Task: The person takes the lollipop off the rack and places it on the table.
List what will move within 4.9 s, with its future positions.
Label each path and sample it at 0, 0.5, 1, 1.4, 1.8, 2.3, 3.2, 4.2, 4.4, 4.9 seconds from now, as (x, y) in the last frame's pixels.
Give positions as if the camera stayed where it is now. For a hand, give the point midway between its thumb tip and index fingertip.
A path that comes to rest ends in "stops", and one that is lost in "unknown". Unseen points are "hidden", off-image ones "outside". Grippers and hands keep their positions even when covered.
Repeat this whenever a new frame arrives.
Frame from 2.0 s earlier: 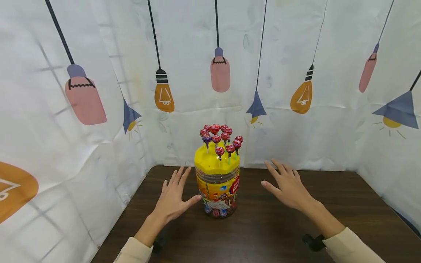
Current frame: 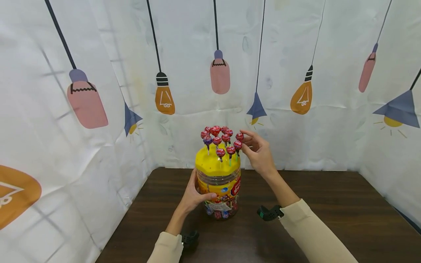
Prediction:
red lollipop with yellow stick: (240, 138) (252, 140) (259, 158) (265, 163) (266, 169) (265, 179) (264, 182) (262, 184) stops
right hand: (235, 138) (245, 139) (253, 156) (258, 162) (261, 169) (261, 179) (260, 183) (260, 184) (262, 176) (252, 161)

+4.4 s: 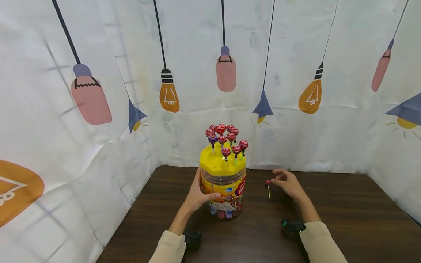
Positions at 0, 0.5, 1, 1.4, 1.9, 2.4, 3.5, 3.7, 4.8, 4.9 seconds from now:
red lollipop with pale green stick: (243, 146) (243, 146) (243, 146) (243, 146) (243, 146) (242, 146) (260, 141) (263, 143) (276, 162) (276, 164)
right hand: (267, 177) (257, 161) (244, 154) (239, 147) (236, 147) (236, 146) (252, 140) (255, 142) (270, 162) (270, 164)

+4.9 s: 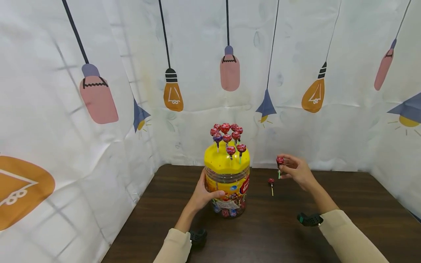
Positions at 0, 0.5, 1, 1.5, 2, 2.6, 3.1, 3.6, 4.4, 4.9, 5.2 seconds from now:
red lollipop with pale green stick: (280, 162) (281, 173) (279, 179) (279, 180) (277, 182) stops
red lollipop with green stick: (241, 149) (241, 149) (241, 149) (241, 149) (241, 149) (241, 149) (241, 149) (241, 149) (248, 139) (261, 141) (271, 147)
right hand: (274, 162) (275, 171) (273, 178) (273, 180) (271, 183) (274, 178) (273, 150) (244, 145) (241, 139) (254, 142) (264, 147)

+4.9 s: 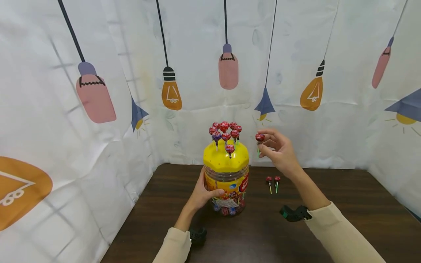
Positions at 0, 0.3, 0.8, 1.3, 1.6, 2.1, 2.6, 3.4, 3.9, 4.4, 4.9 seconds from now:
red lollipop with green stick: (260, 140) (270, 145) (280, 157) (284, 168) (284, 173) (285, 178) (284, 180) stops
right hand: (253, 140) (262, 145) (273, 157) (278, 168) (278, 174) (279, 179) (278, 181) (272, 161) (236, 150) (225, 152) (223, 152)

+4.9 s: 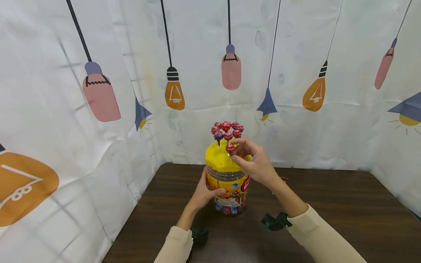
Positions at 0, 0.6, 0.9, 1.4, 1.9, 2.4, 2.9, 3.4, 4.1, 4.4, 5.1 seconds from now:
red lollipop with yellow stick: (230, 149) (246, 140) (257, 151) (278, 159) (290, 165) (292, 180) stops
right hand: (225, 151) (239, 141) (251, 152) (272, 159) (283, 166) (288, 180) (288, 182) (287, 182) (289, 180) (290, 166) (252, 155)

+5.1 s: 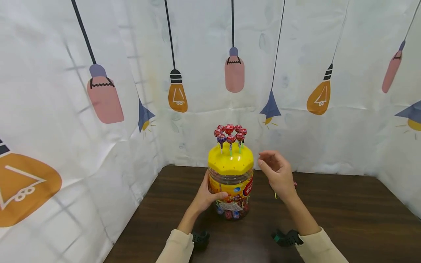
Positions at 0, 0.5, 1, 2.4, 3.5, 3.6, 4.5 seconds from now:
red lollipop with green stick: (244, 132) (244, 132) (249, 126) (281, 152) (301, 179) (302, 180) (302, 184)
right hand: (254, 158) (239, 136) (242, 126) (274, 152) (295, 178) (296, 179) (296, 185)

